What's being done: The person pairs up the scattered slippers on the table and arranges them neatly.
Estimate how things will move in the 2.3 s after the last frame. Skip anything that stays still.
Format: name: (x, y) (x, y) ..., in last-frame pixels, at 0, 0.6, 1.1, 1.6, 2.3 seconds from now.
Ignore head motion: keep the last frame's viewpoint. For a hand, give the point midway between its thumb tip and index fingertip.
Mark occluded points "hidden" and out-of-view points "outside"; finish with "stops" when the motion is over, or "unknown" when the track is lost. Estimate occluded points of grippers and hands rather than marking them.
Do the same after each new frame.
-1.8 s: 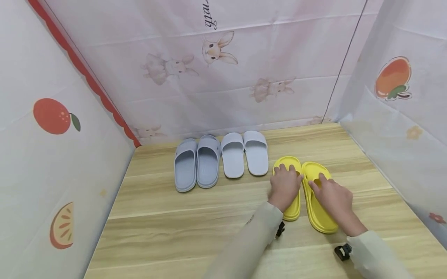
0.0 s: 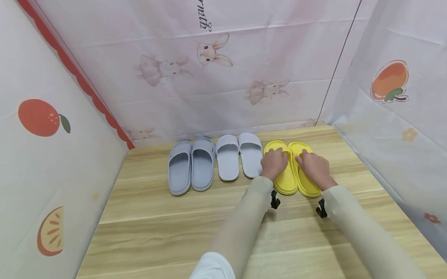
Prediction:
yellow slipper: (281, 167) (280, 162) (280, 159) (280, 157) (279, 155)
yellow slipper: (305, 169) (302, 162) (301, 157) (299, 154) (297, 152)
left hand: (281, 151) (280, 148) (281, 146) (279, 143) (279, 142)
right hand: (297, 157) (294, 149) (293, 145) (291, 143) (290, 140)

